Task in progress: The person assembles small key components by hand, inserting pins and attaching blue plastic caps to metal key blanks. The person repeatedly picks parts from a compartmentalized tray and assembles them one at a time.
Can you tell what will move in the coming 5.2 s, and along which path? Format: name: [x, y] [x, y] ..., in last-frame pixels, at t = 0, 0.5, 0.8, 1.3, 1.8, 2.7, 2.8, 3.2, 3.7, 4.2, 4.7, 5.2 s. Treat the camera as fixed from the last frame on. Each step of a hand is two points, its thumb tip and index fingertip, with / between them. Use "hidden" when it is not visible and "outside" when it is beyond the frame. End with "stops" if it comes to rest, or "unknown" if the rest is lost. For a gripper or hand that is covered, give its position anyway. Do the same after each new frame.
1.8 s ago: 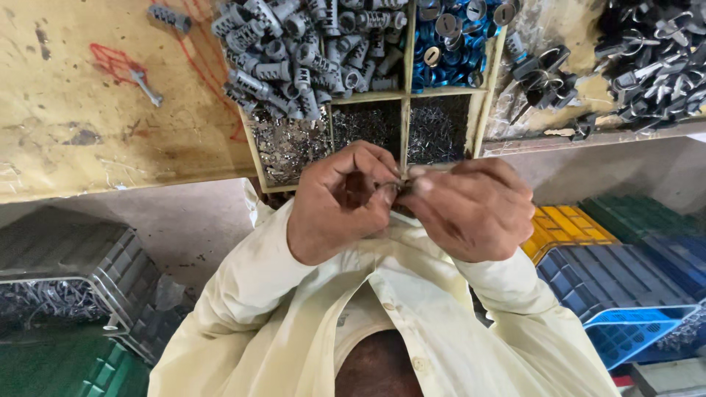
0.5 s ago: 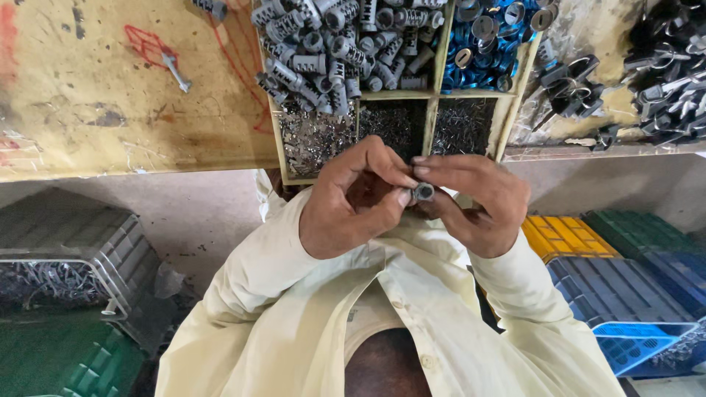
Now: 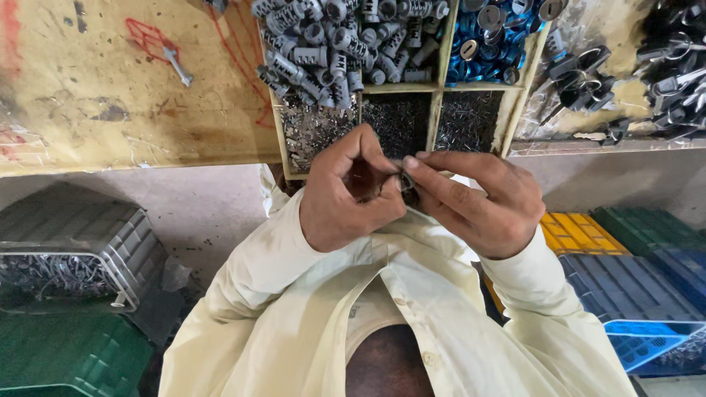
grey slotted lock cylinder: [406, 183] [431, 203] [406, 166] [396, 161] [405, 169] [424, 171] [421, 182] [429, 205] [444, 195] [427, 180] [440, 211] hidden
blue lock cap: hidden hidden hidden hidden hidden [431, 175] [426, 184] [441, 209] [457, 197] [438, 181] hidden hidden
bunch of black-headed keys: [577, 82] [577, 82] [577, 82] [577, 82] [577, 82] [577, 82] [577, 82] [577, 82] [639, 142] [476, 141] [449, 164] [559, 68]
left hand: [402, 192]/[381, 174] [414, 219]/[425, 179] [400, 196]/[409, 167] [398, 186]/[405, 152] [400, 196]/[412, 167] [413, 185]/[425, 155] [418, 199]/[430, 172] [430, 229]/[444, 199] [449, 206]/[466, 183] [427, 191]/[443, 170] [439, 213]/[454, 197] [315, 155]/[307, 145]
right hand: [421, 180]/[413, 165] [409, 218]/[428, 202] [425, 187]/[439, 174] [423, 178]/[433, 165] [497, 72]/[496, 62] [447, 180]/[454, 167] [442, 192]/[445, 182] [468, 191]/[482, 169] [648, 151]/[677, 147] [488, 181]/[529, 167] [471, 225]/[488, 204] [558, 130]/[560, 115]

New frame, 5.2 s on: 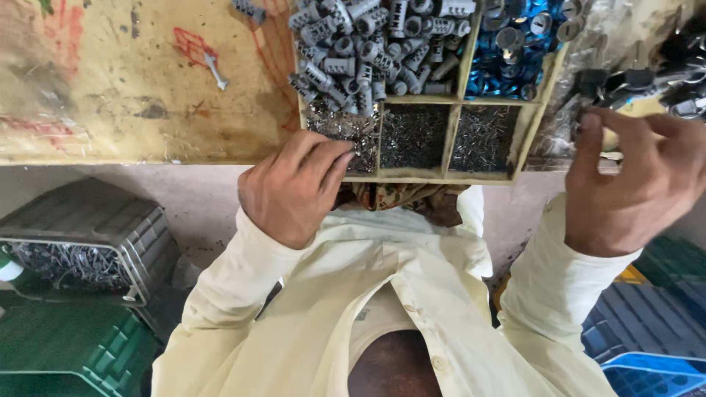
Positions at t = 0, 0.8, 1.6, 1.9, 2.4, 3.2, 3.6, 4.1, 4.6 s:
bunch of black-headed keys: [596, 90] [619, 97] stops
tiny metal lock shutter: hidden [368, 180] [446, 179] [452, 177] [453, 178] [455, 177] [452, 178] stops
left hand: [350, 154]/[345, 143] [360, 188]/[349, 175] [423, 184]/[430, 163] [434, 185]/[448, 171] [435, 187]/[442, 169] [437, 183]/[447, 168] [433, 186]/[445, 172] [433, 187]/[445, 172] [431, 189]/[433, 169]
right hand: [590, 151]/[593, 136] [427, 167]/[432, 157] [463, 181]/[497, 139] [471, 184]/[488, 140] [466, 182]/[493, 147] [469, 178]/[497, 159] [468, 180]/[493, 167] [464, 182]/[486, 165] [452, 180]/[486, 169]

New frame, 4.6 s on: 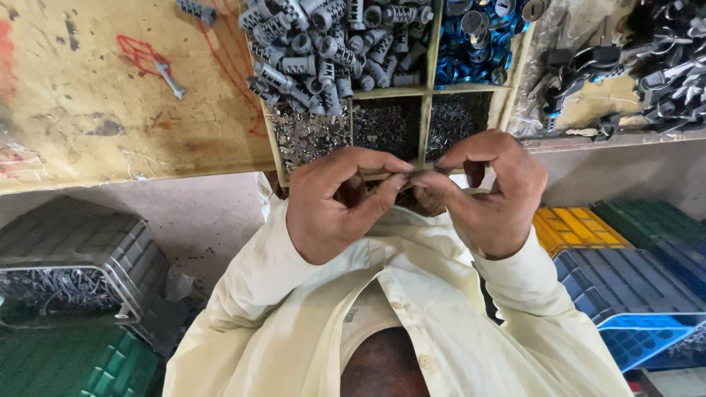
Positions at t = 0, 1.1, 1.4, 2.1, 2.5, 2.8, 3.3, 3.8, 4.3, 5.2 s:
tiny metal lock shutter: [411, 174] [404, 183] [404, 178] [410, 181] [403, 178] [401, 184] [405, 191] stops
left hand: [397, 187]/[397, 166] [390, 185]/[399, 182] [390, 183]/[399, 177] [393, 185]/[400, 180] [387, 184]/[397, 178] [392, 188]/[396, 184] [393, 196]/[392, 195] [394, 194]/[400, 185] [390, 199]/[392, 190] [397, 199]/[391, 183]
right hand: [418, 174]/[450, 160] [414, 179]/[422, 173] [412, 184]/[425, 178] [423, 175]/[433, 166] [412, 183]/[422, 174] [411, 182]/[421, 176] [413, 188]/[423, 175] [411, 185]/[426, 175] [417, 187]/[425, 176] [420, 192]/[419, 180]

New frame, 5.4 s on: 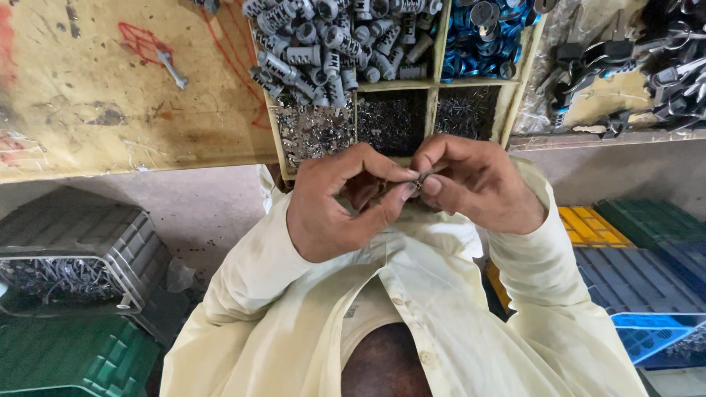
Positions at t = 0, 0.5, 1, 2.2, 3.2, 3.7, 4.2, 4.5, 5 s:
grey slotted lock cylinder: hidden hidden hidden hidden [386, 67] [421, 183] [405, 172] [446, 189] [419, 168]
tiny metal lock shutter: [417, 183] [412, 175] [419, 176] [431, 151] [369, 170] [405, 182] hidden hidden hidden
left hand: [401, 193]/[400, 177] [399, 187]/[400, 172] [406, 182]/[412, 172] [418, 152]/[437, 152] [361, 182]/[359, 165] [398, 195]/[388, 178] [398, 181]/[378, 167] [424, 208]/[430, 179] [406, 188]/[418, 157]
right hand: [428, 184]/[424, 176] [422, 182]/[420, 172] [453, 130]/[459, 124] [441, 154]/[459, 151] [388, 78]/[396, 54] [429, 184]/[430, 163] [420, 177]/[413, 160] [420, 193]/[449, 179] [469, 78]/[490, 66]

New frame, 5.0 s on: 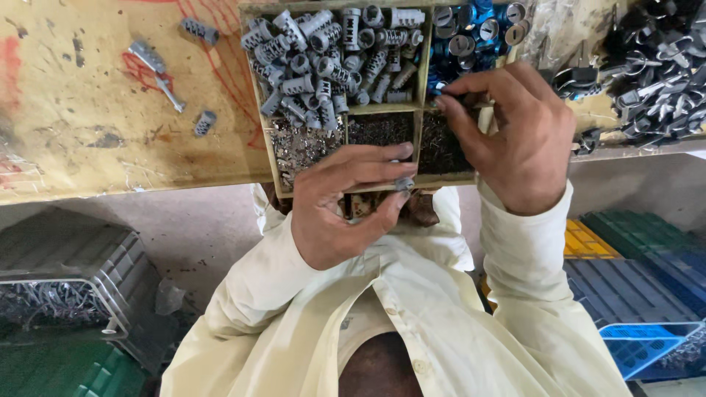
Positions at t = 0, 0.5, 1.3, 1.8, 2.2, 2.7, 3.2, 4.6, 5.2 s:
bunch of black-headed keys: [568, 82] [568, 82] [568, 82] [568, 82] [581, 148] [511, 164] [557, 77] stops
grey slotted lock cylinder: [404, 180] [413, 166] [401, 179] [430, 193] [455, 162] [466, 188] [595, 92] stops
blue lock cap: [438, 90] [456, 126] [408, 179] [446, 194] [473, 165] [526, 130] [585, 91] stops
left hand: [392, 199]/[402, 169] [411, 191]/[419, 143] [399, 193]/[408, 163] [455, 205]/[469, 180] [500, 174]/[513, 152] [511, 191]/[514, 176] [379, 175]/[372, 156] [332, 171]/[330, 157] [336, 181]/[338, 167]
right hand: [445, 96]/[462, 86] [458, 132]/[475, 120] [428, 186]/[434, 173] [508, 117]/[540, 100] [648, 147]/[639, 132] [524, 202]/[535, 183] [514, 123]/[531, 116] [392, 177]/[387, 158] [386, 185]/[384, 171]

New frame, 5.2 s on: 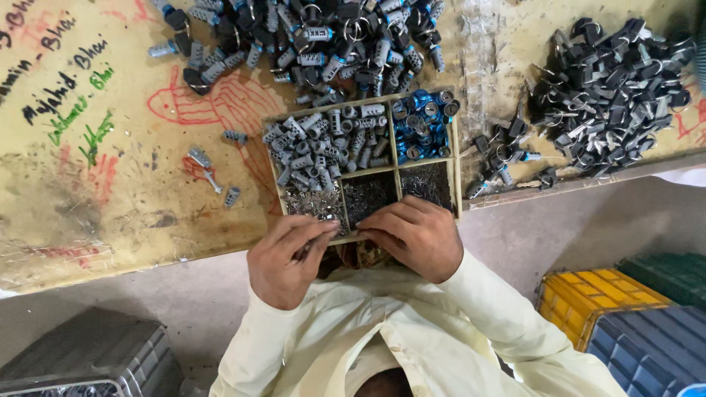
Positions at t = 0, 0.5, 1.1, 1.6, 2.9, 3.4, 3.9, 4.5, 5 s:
tiny metal lock shutter: hidden hidden hidden [314, 222] [343, 244] [327, 251] [374, 225] [376, 228] [367, 232]
left hand: [329, 232]/[329, 221] [322, 235]/[322, 225] [311, 233]/[309, 223] [302, 233]/[306, 226] [325, 250]/[332, 245] [319, 256]/[322, 245] [358, 230]/[363, 219] [361, 232]/[367, 221] [358, 238]/[364, 228]
right hand: [369, 236]/[365, 225] [361, 240]/[368, 230] [354, 245]/[363, 236] [348, 243]/[359, 237] [357, 244]/[362, 234] [359, 245]/[367, 234] [391, 225]/[393, 223] [390, 223]/[389, 227] [376, 225]/[387, 217]

